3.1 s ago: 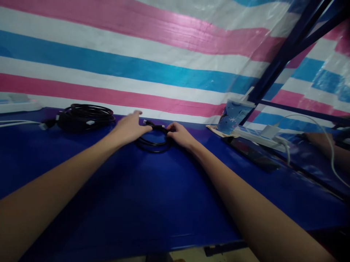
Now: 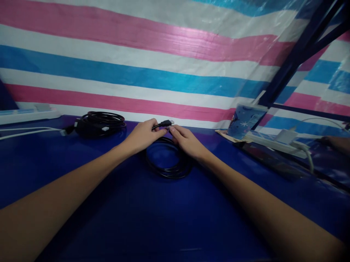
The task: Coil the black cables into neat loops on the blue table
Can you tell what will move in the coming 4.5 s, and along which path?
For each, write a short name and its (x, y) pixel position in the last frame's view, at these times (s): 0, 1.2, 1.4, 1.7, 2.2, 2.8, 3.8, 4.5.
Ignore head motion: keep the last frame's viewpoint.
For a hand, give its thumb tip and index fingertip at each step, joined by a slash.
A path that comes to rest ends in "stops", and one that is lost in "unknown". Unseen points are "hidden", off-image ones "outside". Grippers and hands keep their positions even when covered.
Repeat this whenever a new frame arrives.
black HDMI cable: (167, 155) (164, 150) (164, 151) (167, 158) (164, 146) (159, 120) (165, 146) (171, 144)
left hand: (166, 129)/(157, 133) (160, 132)/(161, 128) (165, 127)/(171, 121) (166, 132)/(176, 114) (153, 120)/(147, 122) (150, 119)/(153, 114) (167, 122)/(170, 122) (162, 126)/(166, 106)
right hand: (169, 129)/(165, 134) (183, 117)/(184, 119) (172, 122)/(170, 118) (167, 134)/(162, 127) (168, 123)/(163, 127) (149, 151)/(145, 120) (166, 133)/(166, 127) (176, 130)/(170, 132)

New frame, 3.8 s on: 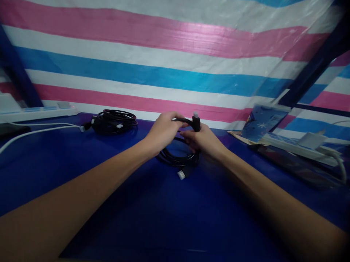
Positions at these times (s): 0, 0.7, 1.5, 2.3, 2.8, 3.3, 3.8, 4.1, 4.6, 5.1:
black HDMI cable: (179, 146) (185, 144) (178, 141) (186, 114) (190, 125) (189, 124) (189, 126) (207, 110) (195, 113) (188, 123)
left hand: (182, 122)/(185, 122) (176, 126)/(181, 106) (177, 121)/(179, 122) (171, 120)/(179, 119) (186, 120)/(187, 117) (193, 123)/(200, 128) (167, 101)/(172, 107) (182, 141)/(184, 127) (192, 115)/(172, 126) (196, 134)/(180, 138)
right hand: (180, 132)/(180, 126) (189, 130)/(183, 132) (180, 129)/(181, 125) (182, 113)/(179, 126) (192, 122)/(198, 109) (187, 123)/(187, 116) (197, 117)/(193, 114) (214, 108)/(211, 106) (185, 120)/(185, 120) (182, 130)/(180, 130)

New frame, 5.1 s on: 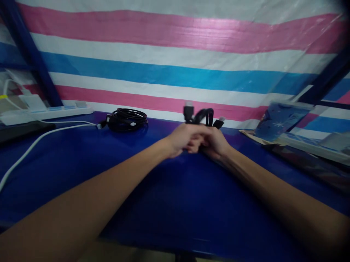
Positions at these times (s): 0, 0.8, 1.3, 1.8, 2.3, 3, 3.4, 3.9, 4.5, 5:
black HDMI cable: (202, 122) (195, 128) (192, 127) (188, 124) (214, 120) (208, 127) (201, 130) (205, 137) stops
left hand: (212, 133)/(195, 137) (185, 131)/(182, 133) (183, 131)/(177, 128) unknown
right hand: (195, 129)/(193, 129) (204, 131)/(197, 129) (205, 133)/(204, 138) (194, 136)/(191, 137) (205, 128)/(205, 129) (213, 117)/(209, 124) (217, 109)/(213, 129) (204, 129)/(205, 131) (205, 123)/(206, 129) (207, 127)/(223, 135)

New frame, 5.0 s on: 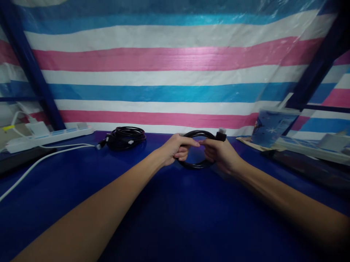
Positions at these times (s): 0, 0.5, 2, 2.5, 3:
black HDMI cable: (198, 148) (200, 141) (199, 154) (193, 151) (190, 150)
left hand: (201, 143)/(190, 145) (201, 133)/(181, 141) (193, 154)/(186, 160) (186, 144)/(183, 149) (185, 145)/(180, 147)
right hand: (199, 141)/(215, 147) (200, 133)/(212, 149) (199, 154)/(217, 162) (198, 144)/(199, 147) (194, 145)/(196, 145)

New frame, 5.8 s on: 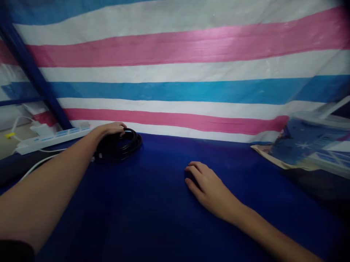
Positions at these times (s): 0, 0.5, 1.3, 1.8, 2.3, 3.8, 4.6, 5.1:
black HDMI cable: (119, 139) (123, 140) (119, 148) stops
left hand: (122, 134)/(127, 128) (132, 125)/(136, 117) (190, 227)/(202, 190) (182, 232)/(202, 202) (182, 233)/(202, 202) (187, 236)/(202, 205) (194, 217)/(203, 203) (190, 225)/(202, 205)
right hand: (187, 179)/(184, 174) (190, 179)/(187, 177) (180, 225)/(179, 218) (180, 225)/(172, 222) (180, 224)/(172, 223) (178, 224)/(173, 223) (180, 220)/(175, 226) (179, 218)/(173, 226)

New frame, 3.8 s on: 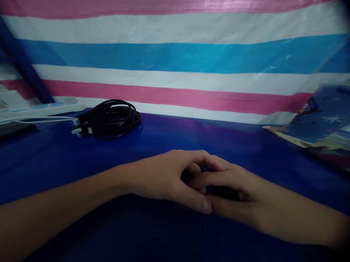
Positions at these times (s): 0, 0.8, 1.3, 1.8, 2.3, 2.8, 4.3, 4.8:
left hand: (220, 218)/(233, 177) (230, 190)/(235, 175) (221, 203)/(233, 176) (215, 215)/(227, 181) (210, 212)/(231, 181) (213, 211)/(229, 182) (127, 96)/(128, 91) (102, 110)/(92, 110)
right hand: (200, 202)/(190, 202) (201, 197)/(194, 206) (200, 195)/(191, 206) (194, 189)/(196, 208) (198, 195)/(197, 213) (195, 195)/(190, 208) (206, 183)/(189, 173) (209, 166)/(196, 160)

